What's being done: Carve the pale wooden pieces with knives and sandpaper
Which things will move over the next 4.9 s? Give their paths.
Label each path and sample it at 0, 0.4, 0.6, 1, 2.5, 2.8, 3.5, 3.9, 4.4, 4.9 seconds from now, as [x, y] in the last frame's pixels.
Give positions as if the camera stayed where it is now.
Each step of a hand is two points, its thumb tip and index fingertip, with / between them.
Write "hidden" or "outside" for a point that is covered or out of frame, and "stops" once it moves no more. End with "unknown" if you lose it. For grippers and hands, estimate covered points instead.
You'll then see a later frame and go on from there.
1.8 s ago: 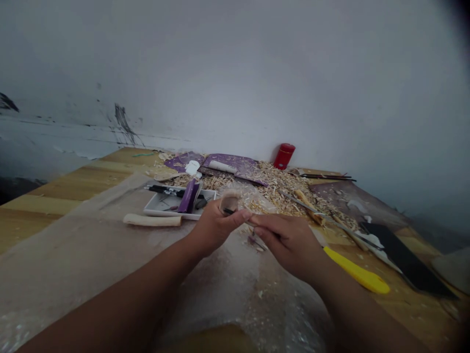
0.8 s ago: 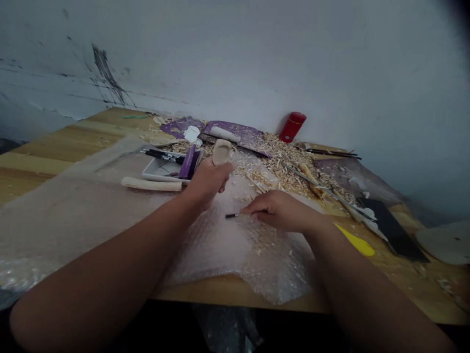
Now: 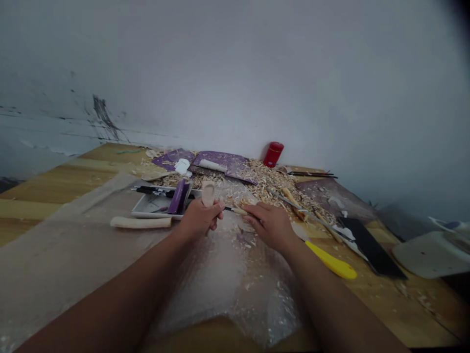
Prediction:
pale wooden spoon: [209, 197] [214, 197] [220, 205] [239, 229] [228, 217] [229, 219] stops
wooden-handled carving gouge: [241, 212] [245, 212] [263, 194] [231, 171] [248, 224] [254, 241] [247, 238] stops
rolled purple sandpaper: [178, 197] [178, 197] [178, 197] [178, 197] [229, 242] stops
left hand: [226, 204]/[222, 211] [226, 206]/[223, 214] [229, 216]/[229, 224] [233, 245]/[232, 251] [230, 231]/[232, 224] [230, 236]/[232, 230] [226, 240]/[231, 229] [227, 238]/[230, 231] stops
right hand: [247, 217]/[242, 210] [249, 216]/[244, 209] [263, 199]/[260, 198] [230, 179]/[230, 178] [237, 234]/[232, 232] [266, 243]/[250, 230] [257, 240]/[245, 238] stops

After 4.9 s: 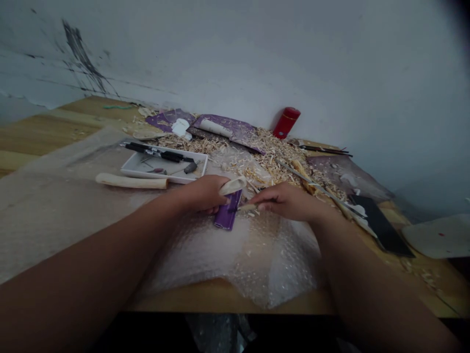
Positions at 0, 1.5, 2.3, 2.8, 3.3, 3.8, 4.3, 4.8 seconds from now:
wooden-handled carving gouge: [249, 207] [242, 206] [240, 208] [247, 198] [256, 188] [263, 186] [247, 204] [246, 207]
left hand: [229, 203]/[230, 199] [228, 204]/[231, 201] [227, 204]/[231, 200] [227, 204]/[231, 200] [226, 204]/[229, 201] [230, 195]/[230, 183] [234, 195]/[226, 199] [234, 202]/[226, 199]
right hand: [261, 207]/[249, 206] [251, 203]/[246, 201] [249, 202]/[246, 201] [253, 198]/[251, 197] [260, 191]/[258, 191] [269, 188]/[266, 187] [258, 206]/[250, 206] [256, 207]/[248, 206]

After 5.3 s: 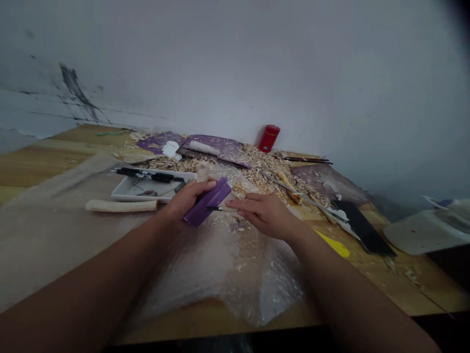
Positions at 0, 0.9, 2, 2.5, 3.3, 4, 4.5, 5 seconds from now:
pale wooden spoon: [202, 176] [217, 226] [216, 234] [216, 235] [215, 236] [214, 238] [214, 242] [207, 249]
wooden-handled carving gouge: [231, 210] [226, 202] [225, 199] [225, 198] [229, 196] [229, 196] [238, 186] [241, 195]
left hand: [218, 185]/[220, 185] [207, 177]/[218, 175] [207, 177]/[224, 183] [207, 178]/[223, 182] [208, 178]/[222, 183] [209, 180]/[222, 185] [211, 180]/[222, 186] [213, 180]/[216, 187]
right hand: [242, 213]/[227, 204] [239, 216]/[222, 203] [240, 215]/[224, 202] [241, 213]/[225, 199] [241, 214]/[224, 201] [240, 214]/[224, 201] [249, 203]/[237, 189] [253, 201]/[246, 191]

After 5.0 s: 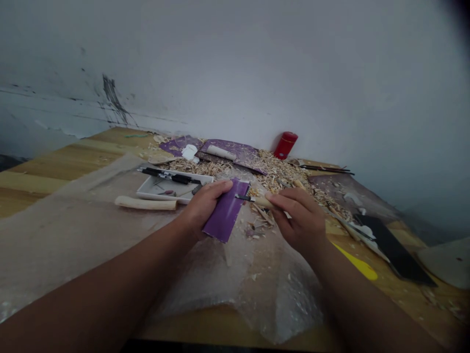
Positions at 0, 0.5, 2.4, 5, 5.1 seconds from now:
pale wooden spoon: [225, 253] [225, 253] [220, 249] hidden [216, 240]
wooden-handled carving gouge: [261, 202] [259, 205] [246, 207] [254, 200] [255, 200]
rolled purple sandpaper: [226, 210] [226, 211] [221, 207] hidden [220, 202]
right hand: [273, 209]/[267, 198] [272, 210]/[264, 201] [262, 216]/[250, 199] [263, 213]/[253, 202] [266, 211]/[256, 197]

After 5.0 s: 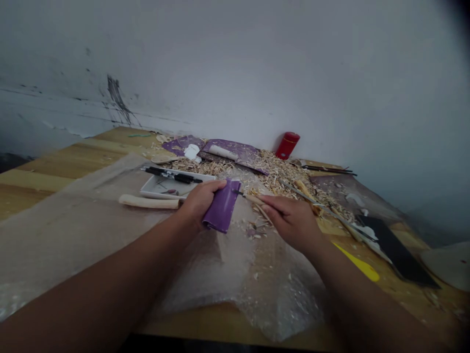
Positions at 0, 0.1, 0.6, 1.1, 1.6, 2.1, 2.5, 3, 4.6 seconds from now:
pale wooden spoon: hidden [218, 239] [212, 234] [216, 234] [217, 232] [217, 231] [217, 231] [217, 232] [240, 190]
wooden-handled carving gouge: [256, 200] [257, 199] [260, 199] [260, 198] [263, 194] [263, 193] [265, 195] [265, 195] [258, 207]
rolled purple sandpaper: hidden [222, 202] [230, 209] stops
right hand: [265, 213]/[254, 202] [267, 210]/[258, 197] [272, 213]/[264, 196] [271, 211]/[263, 194] [274, 208]/[266, 193] [275, 206]/[267, 192] [277, 206]/[271, 196] [274, 207]/[271, 197] [249, 216]/[249, 221]

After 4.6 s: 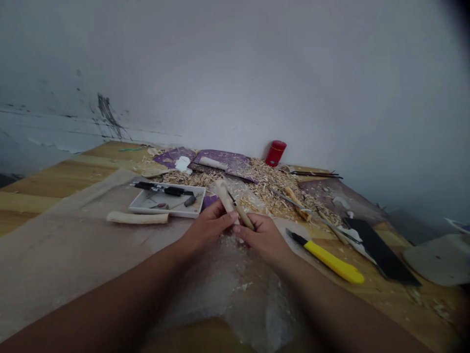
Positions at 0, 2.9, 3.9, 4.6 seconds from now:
pale wooden spoon: [226, 202] [220, 198] [220, 208] [213, 200]
wooden-handled carving gouge: [245, 218] [309, 254] [240, 224] [233, 223]
left hand: [237, 214]/[238, 211] [234, 216]/[232, 213] [236, 222]/[229, 225] [235, 212]/[225, 217]
right hand: [235, 227]/[236, 232] [313, 218]/[288, 213] [257, 237]/[240, 218] [248, 240]/[232, 217]

